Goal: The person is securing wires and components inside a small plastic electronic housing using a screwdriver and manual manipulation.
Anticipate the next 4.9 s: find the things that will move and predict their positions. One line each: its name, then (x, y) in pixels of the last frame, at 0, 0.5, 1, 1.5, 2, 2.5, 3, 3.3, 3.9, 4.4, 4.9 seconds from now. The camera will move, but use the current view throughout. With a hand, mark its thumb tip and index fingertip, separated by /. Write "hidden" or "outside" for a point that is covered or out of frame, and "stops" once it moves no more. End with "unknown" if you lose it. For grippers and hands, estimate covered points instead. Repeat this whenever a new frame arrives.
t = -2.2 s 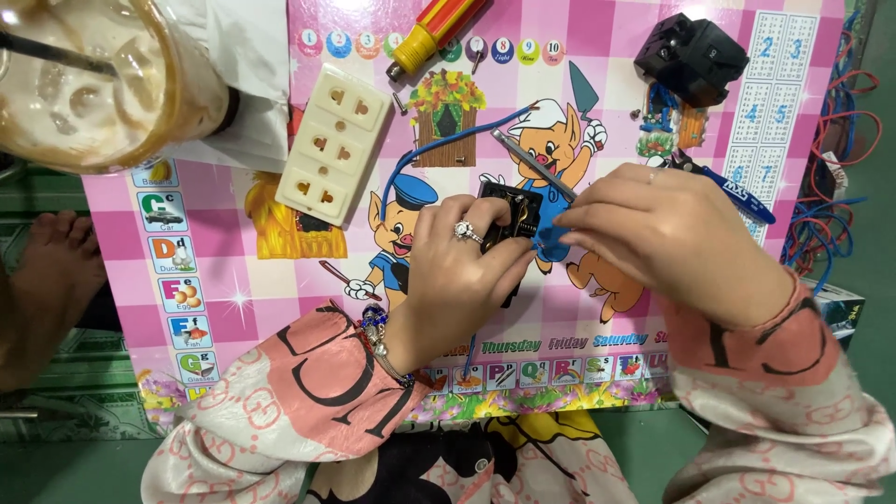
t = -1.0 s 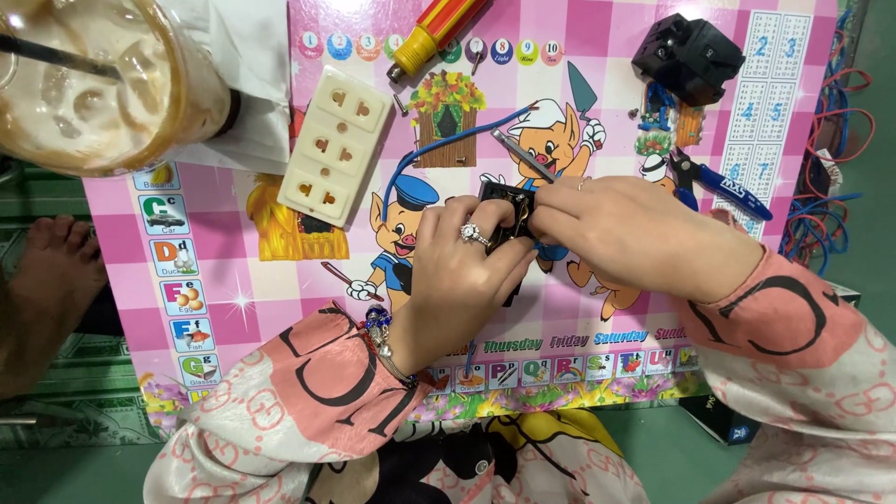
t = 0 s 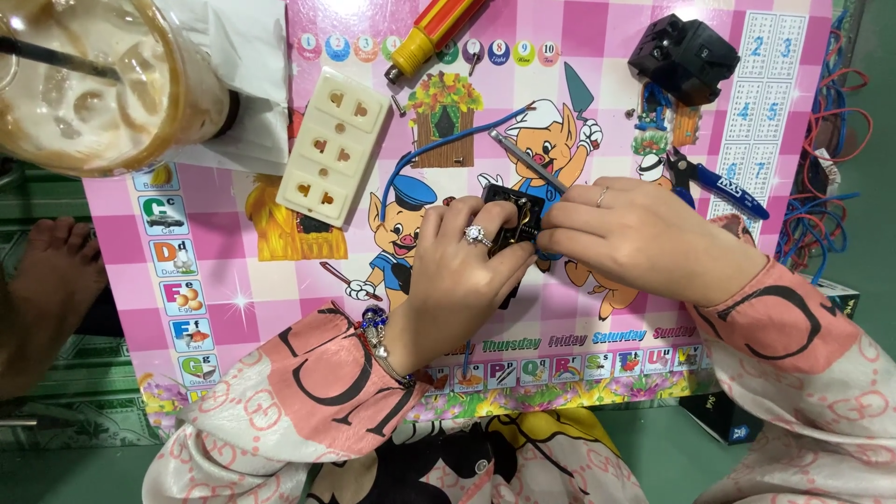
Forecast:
black plastic socket housing: (510, 224) (513, 224) (514, 224) (513, 225) (515, 225) (514, 225) (487, 239) (479, 241) stops
short blue wire: (466, 363) (466, 362) (466, 363) (467, 363) (465, 365) (464, 364) (447, 363) (442, 366) (425, 373) stops
small metal screw: (456, 161) (456, 161) (456, 161) (456, 161) (456, 161) (456, 161) (456, 161) (456, 161) (621, 152) (785, 143) (640, 209)
left hand: (527, 247)/(522, 242) (528, 249)/(525, 243) (530, 250)/(525, 244) (539, 240)/(525, 247) (536, 240)/(524, 248) (534, 239)/(527, 251) (506, 273)/(501, 257) (498, 275)/(496, 259) (496, 275)/(490, 265) stops
right hand: (565, 249)/(546, 234) (569, 250)/(554, 235) (562, 256)/(559, 243) (542, 255)/(544, 253) (545, 251)/(551, 248) (550, 246)/(549, 246) (603, 224)/(601, 209) (563, 196)/(562, 180) (465, 160)/(473, 156) (792, 154)/(804, 142) (578, 247)/(582, 225)

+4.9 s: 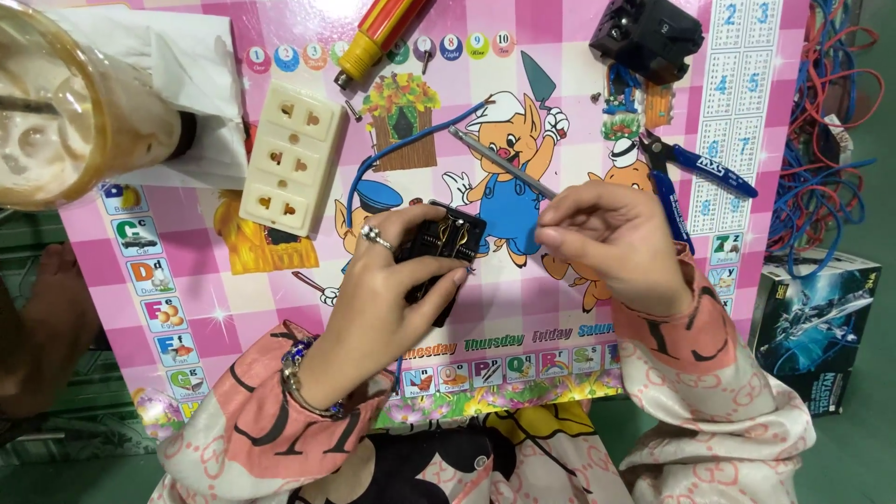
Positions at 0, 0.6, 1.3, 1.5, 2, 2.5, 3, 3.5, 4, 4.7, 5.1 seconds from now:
small metal screw: (611, 198) (491, 265) (480, 271) (481, 276) (477, 278) stops
right hand: (550, 241)/(553, 219) (507, 271)/(501, 263) (495, 274)/(488, 266) (496, 278)/(488, 273) (490, 280)/(481, 273) (490, 287)/(483, 280) (487, 288)/(483, 277) (491, 292)/(483, 276) (489, 283)/(481, 278) (483, 276)/(482, 283) (493, 272)/(483, 282)

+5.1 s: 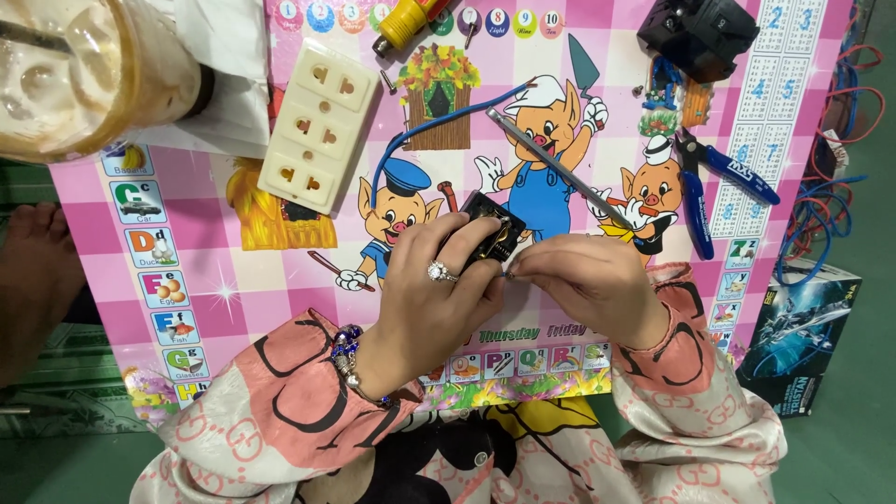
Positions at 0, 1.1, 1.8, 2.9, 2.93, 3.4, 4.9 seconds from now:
black plastic socket housing: (489, 238) (493, 237) (496, 239) (496, 243) (496, 243) (498, 243) (504, 248)
left hand: (499, 261)/(493, 267) (502, 263)/(497, 266) (504, 267)/(503, 271) (507, 273)/(507, 268) stops
right hand: (528, 261)/(518, 271) (521, 277)/(512, 273) (524, 285)/(511, 282) (521, 290)/(511, 283) (520, 289)/(510, 282) (522, 283)/(516, 279) (522, 295)/(512, 288)

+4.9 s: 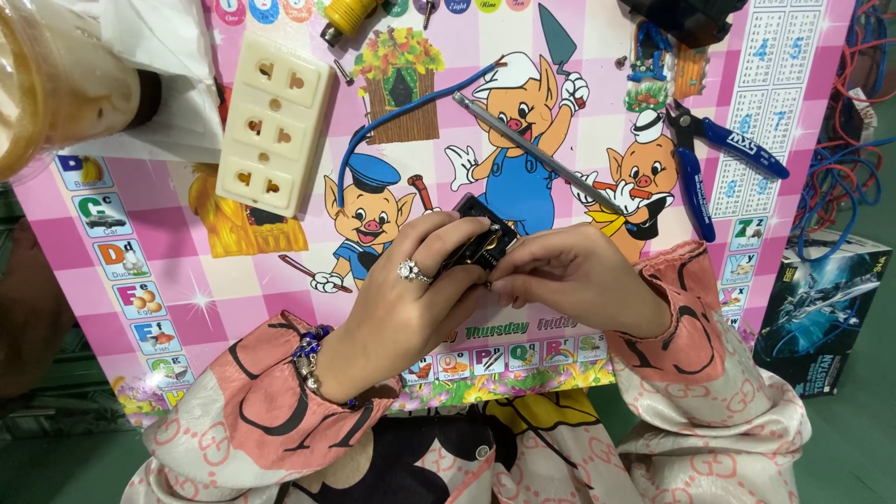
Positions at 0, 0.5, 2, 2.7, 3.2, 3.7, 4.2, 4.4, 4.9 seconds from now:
black plastic socket housing: (477, 242) (474, 242) (461, 245) (480, 257) (475, 247) (481, 263) (481, 265) (479, 266) (473, 268)
short blue wire: hidden hidden hidden hidden (486, 249) (489, 271) stops
left hand: (486, 271)/(479, 270) (481, 273)/(475, 269) (474, 272)/(471, 263) (474, 312)/(476, 252) (442, 304)/(435, 211) (457, 297)/(463, 231) (459, 303)/(470, 238) stops
right hand: (505, 289)/(493, 281) (502, 281)/(490, 277) (486, 263)/(467, 228) (501, 282)/(506, 224) (515, 257)/(531, 201) (548, 260)/(517, 235) (515, 282)/(508, 268) (518, 282)/(507, 272) (508, 290)/(489, 266)

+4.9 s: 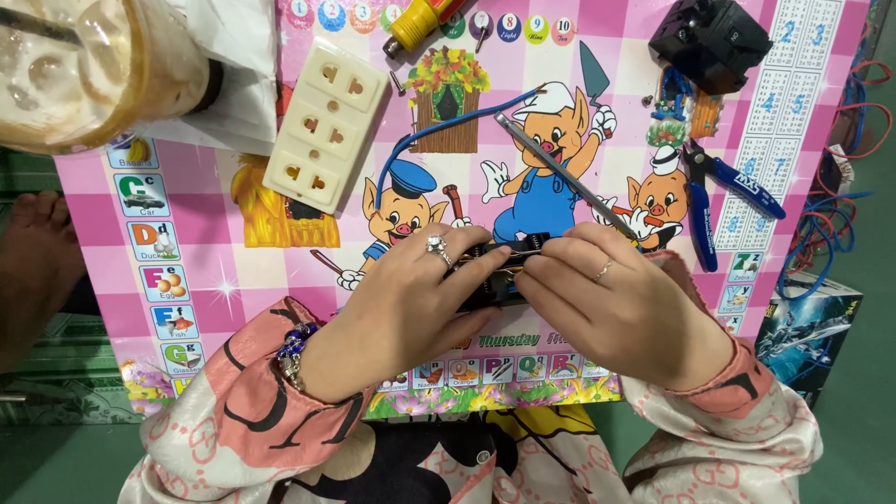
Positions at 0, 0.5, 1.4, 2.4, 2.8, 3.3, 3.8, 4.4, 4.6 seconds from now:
short blue wire: (519, 285) (521, 282) (352, 288) (356, 248) (350, 247) (338, 277) stops
left hand: (487, 310)/(506, 247) (488, 306)/(507, 256) (518, 291)/(527, 271) (506, 302)/(509, 289) (499, 299)/(497, 293) (492, 305)/(507, 295) (505, 312)/(502, 304) (498, 316)/(502, 303) (495, 313)/(499, 301)
right hand: (536, 297)/(521, 274) (549, 283)/(538, 265) (530, 273)/(525, 245) (541, 294)/(532, 275) (537, 294)/(528, 278) (534, 295)/(524, 275) (529, 301)/(520, 284) stops

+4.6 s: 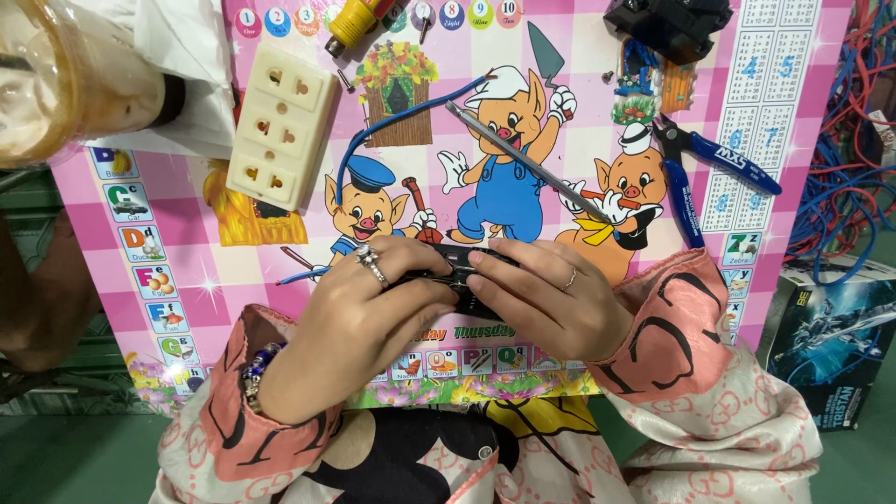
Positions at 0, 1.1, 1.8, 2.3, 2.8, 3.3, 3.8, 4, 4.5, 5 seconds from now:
black plastic socket housing: (462, 280) (459, 286) (452, 290) (460, 286) (469, 286) (450, 296) (451, 299) (451, 297) (455, 300) (463, 300)
short blue wire: (298, 277) (299, 291) (290, 291) (286, 304) (281, 313) (291, 309) (296, 309) (297, 314) (296, 291) (304, 283)
left hand: (444, 308)/(447, 295) (462, 276)/(458, 271) (451, 215)/(449, 212) (431, 319)/(435, 269) (440, 303)/(445, 273) (439, 310)/(432, 308) (440, 319)/(436, 313) (438, 322)/(432, 313) (434, 317)/(436, 302) (449, 319)/(446, 305)
right hand: (486, 296)/(476, 278) (495, 291)/(477, 248) (472, 210)/(470, 194) (496, 313)/(479, 254) (496, 303)/(486, 262) (472, 307)/(463, 300) (471, 318)/(469, 307) (469, 306)/(463, 297) (479, 302)/(473, 301) (483, 303)/(483, 298)

